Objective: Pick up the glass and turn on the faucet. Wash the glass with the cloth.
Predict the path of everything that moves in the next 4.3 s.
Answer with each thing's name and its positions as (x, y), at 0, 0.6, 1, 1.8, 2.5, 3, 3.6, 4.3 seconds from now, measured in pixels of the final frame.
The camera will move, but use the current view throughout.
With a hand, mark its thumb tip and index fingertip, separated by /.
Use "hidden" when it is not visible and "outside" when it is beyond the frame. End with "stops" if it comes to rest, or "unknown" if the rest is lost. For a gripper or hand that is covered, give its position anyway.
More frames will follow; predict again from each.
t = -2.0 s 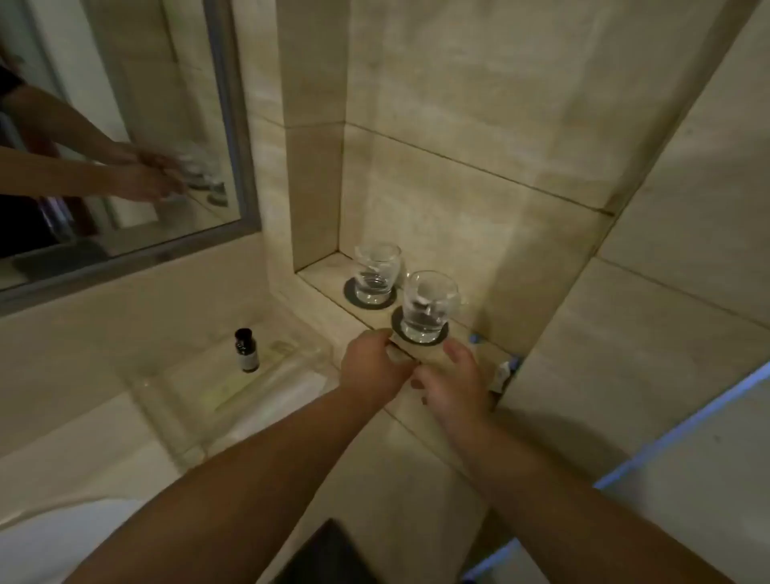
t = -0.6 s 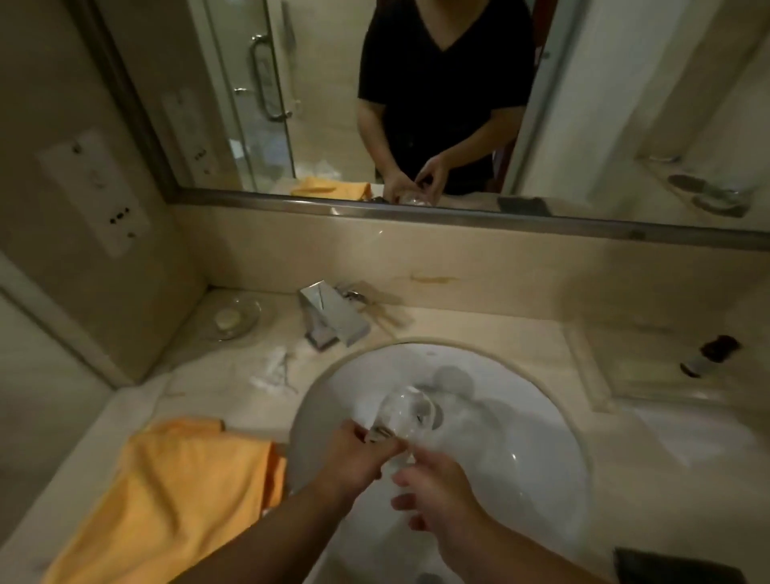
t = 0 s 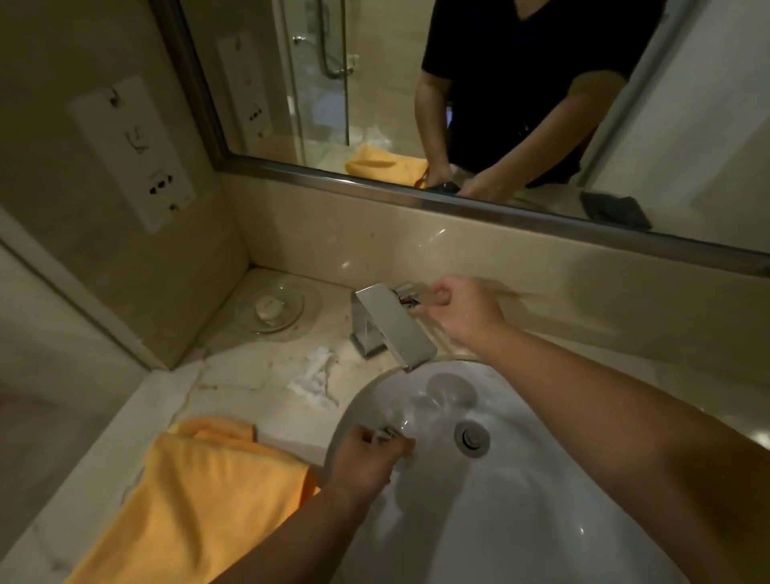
clear drinking glass: (408, 419) (434, 470) (541, 476) (585, 501) (405, 397) (392, 390) (407, 409) (409, 405)
dark gray cloth: outside outside outside outside (470, 397) (416, 407) (427, 418) (432, 408)
left hand: (409, 432)/(387, 439) (434, 477)/(407, 479) (528, 476)/(508, 490) (565, 507)/(541, 502) (407, 427)/(398, 398) (388, 373)/(390, 371) (396, 385)/(411, 399) (403, 376)/(418, 398)
right hand: (414, 305)/(425, 298) (436, 299)/(452, 284) outside outside (456, 361)/(438, 378) (408, 373)/(390, 380) (403, 397)/(401, 407) (412, 403)/(413, 406)

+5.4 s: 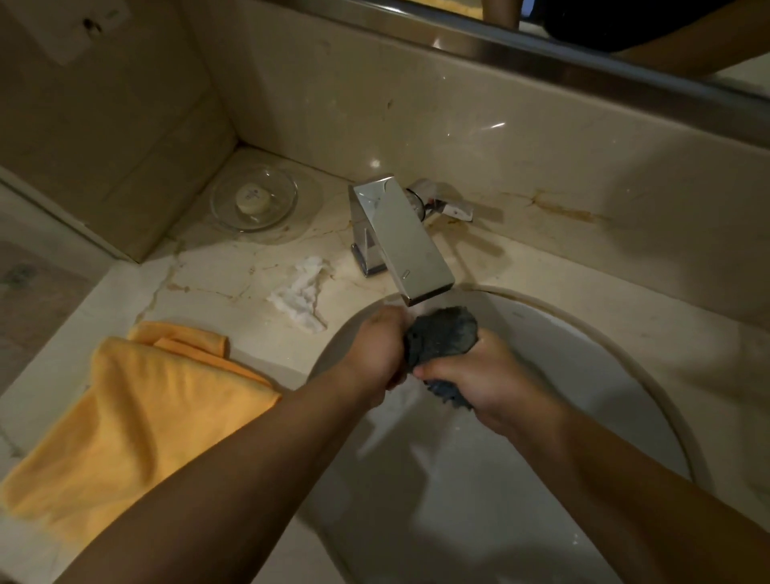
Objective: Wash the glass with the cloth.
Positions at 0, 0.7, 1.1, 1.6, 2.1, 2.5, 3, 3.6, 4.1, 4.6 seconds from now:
clear drinking glass: (409, 341) (400, 332) (400, 346) (399, 343) (400, 361) (398, 341) (410, 355) (411, 349) (415, 349) (406, 344)
dark gray cloth: (442, 347) (427, 339) (430, 352) (427, 352) (424, 366) (421, 347) (425, 369) (441, 356) (441, 353) (494, 358)
left hand: (403, 309)/(413, 334) (415, 309)/(421, 323) (396, 315)/(413, 330) (403, 313)/(413, 334) (403, 326)/(417, 348) (402, 312)/(413, 327) (395, 344)/(413, 364) (411, 317)/(423, 332) (408, 314)/(420, 325) (385, 313)/(410, 331)
right hand: (412, 368)/(420, 362) (406, 375)/(415, 368) (397, 372)/(406, 368) (406, 382)/(415, 385) (415, 394)/(428, 401) (407, 379)/(408, 380) (428, 386)/(428, 395) (406, 389)/(411, 366) (447, 303)/(431, 335) (521, 310)/(481, 320)

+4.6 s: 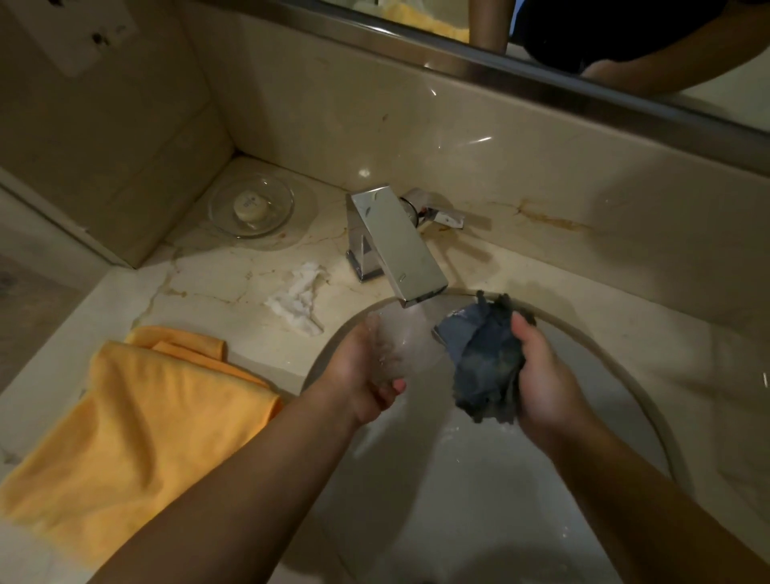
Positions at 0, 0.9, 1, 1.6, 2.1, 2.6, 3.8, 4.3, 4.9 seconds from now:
clear drinking glass: (401, 346) (415, 350) (424, 350) (410, 376) (420, 365) (420, 349) (415, 341) (424, 362) (402, 355)
dark gray cloth: (485, 358) (460, 349) (463, 346) (449, 341) (448, 368) (435, 369) (442, 368) (458, 370) (467, 368)
left hand: (380, 315)/(405, 333) (405, 321)/(423, 347) (413, 319)/(429, 341) (410, 316)/(425, 330) (414, 312)/(417, 331) (412, 316)/(417, 317) (407, 296)/(441, 297) (428, 366)/(451, 345) (425, 315)/(432, 357)
right hand: (510, 311)/(473, 321) (403, 344)/(425, 337) (440, 320)/(441, 332) (419, 301)/(405, 320) (436, 298)/(396, 337) (432, 302)/(401, 333) (441, 310)/(425, 336) (454, 308)/(422, 337) (398, 319)/(387, 347)

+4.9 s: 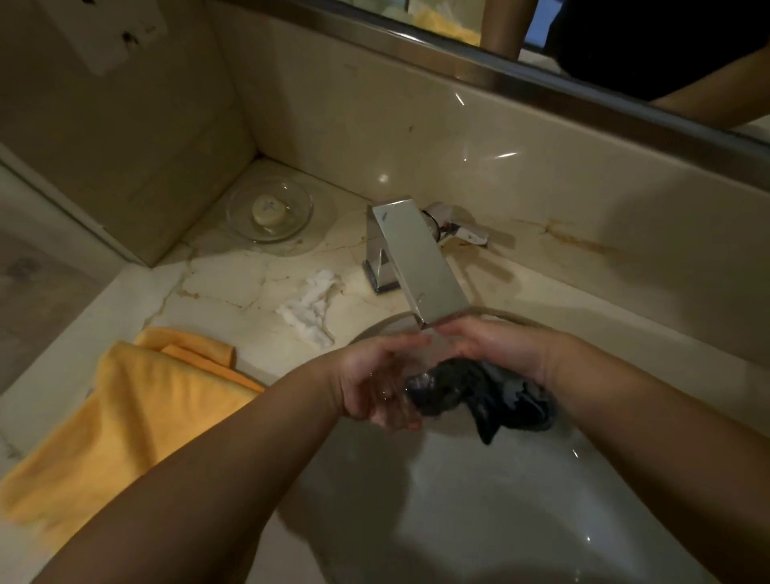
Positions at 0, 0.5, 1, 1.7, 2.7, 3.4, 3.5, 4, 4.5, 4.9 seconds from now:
clear drinking glass: (415, 377) (424, 374) (432, 358) (431, 360) (433, 364) (436, 356) (435, 356) (435, 374) (429, 361) (443, 362)
dark gray cloth: (484, 396) (465, 421) (465, 413) (427, 400) (463, 414) (463, 413) (447, 393) (431, 404) (486, 368) (459, 425)
left hand: (443, 337)/(446, 380) (412, 335)/(419, 347) (411, 325)/(417, 337) (426, 333)/(429, 349) (419, 332)/(428, 340) (413, 321)/(430, 341) (412, 325)/(434, 344) (413, 344)/(436, 369) (398, 331)/(420, 349) (417, 332)/(425, 336)
right hand: (415, 340)/(399, 366) (422, 392)/(412, 377) (430, 370)/(419, 366) (420, 401)/(406, 397) (421, 374)/(420, 366) (428, 393)/(415, 391) (430, 400)/(415, 401) (462, 400)/(426, 398) (480, 334)/(477, 310) (424, 394)/(419, 388)

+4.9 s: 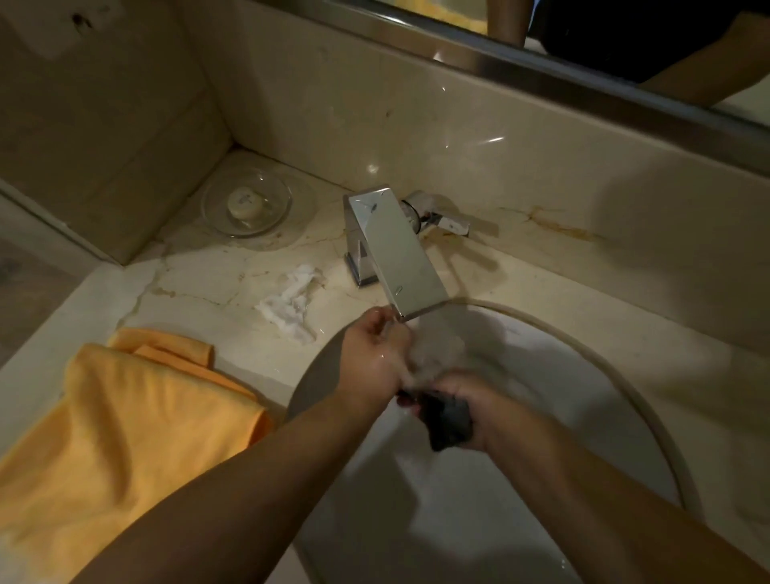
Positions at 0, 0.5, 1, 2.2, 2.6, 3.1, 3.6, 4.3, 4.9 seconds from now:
clear drinking glass: (427, 355) (437, 361) (422, 368) (395, 356) (408, 357) (405, 355) (396, 343) (387, 366) (404, 353)
dark gray cloth: (444, 418) (445, 419) (446, 434) (452, 433) (469, 385) (428, 349) (422, 351) (405, 366) (402, 368)
left hand: (400, 325)/(408, 329) (410, 322)/(428, 322) (437, 349)/(435, 350) (433, 375)/(407, 334) (388, 332)/(415, 341) (399, 331)/(413, 351) (388, 317)/(400, 330) (380, 325)/(414, 342) (399, 333)/(423, 347)
right hand: (409, 387)/(403, 381) (412, 381)/(415, 384) (419, 396)/(419, 402) (426, 360)/(406, 377) (493, 384)/(439, 349) (392, 368)/(397, 348) (388, 354)/(389, 341) (396, 397)/(392, 383) (396, 393)/(386, 369)

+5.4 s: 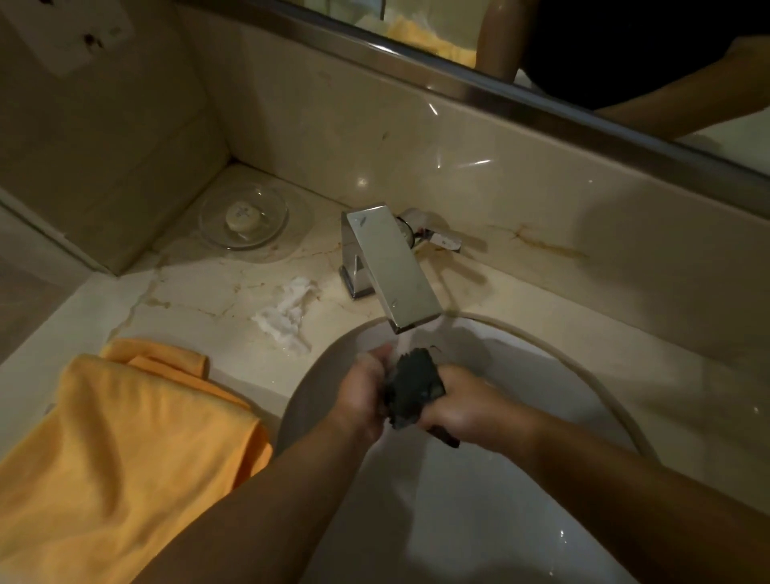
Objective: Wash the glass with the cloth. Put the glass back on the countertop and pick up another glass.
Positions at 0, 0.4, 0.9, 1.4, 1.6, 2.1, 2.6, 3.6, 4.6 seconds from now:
clear drinking glass: (397, 379) (397, 358) (399, 375) (460, 420) (523, 427) (661, 367) (649, 341) stops
clear drinking glass: hidden hidden hidden hidden hidden hidden hidden outside (649, 552)
dark gray cloth: (415, 388) (542, 492) (453, 477) (482, 541) (571, 559) (664, 452) (642, 415) outside outside
left hand: (388, 348)/(413, 354) (381, 348)/(407, 358) (376, 352)/(363, 361) (481, 428)/(445, 392) (550, 479)/(537, 419) (681, 405)/(683, 346) (678, 369)/(660, 317) outside outside/(630, 543)
right hand: (403, 419)/(398, 400) (521, 525)/(525, 472) (458, 472)/(436, 432) (488, 449)/(431, 450) (576, 480)/(526, 449) (664, 403)/(710, 360) (640, 379)/(681, 345) outside outside

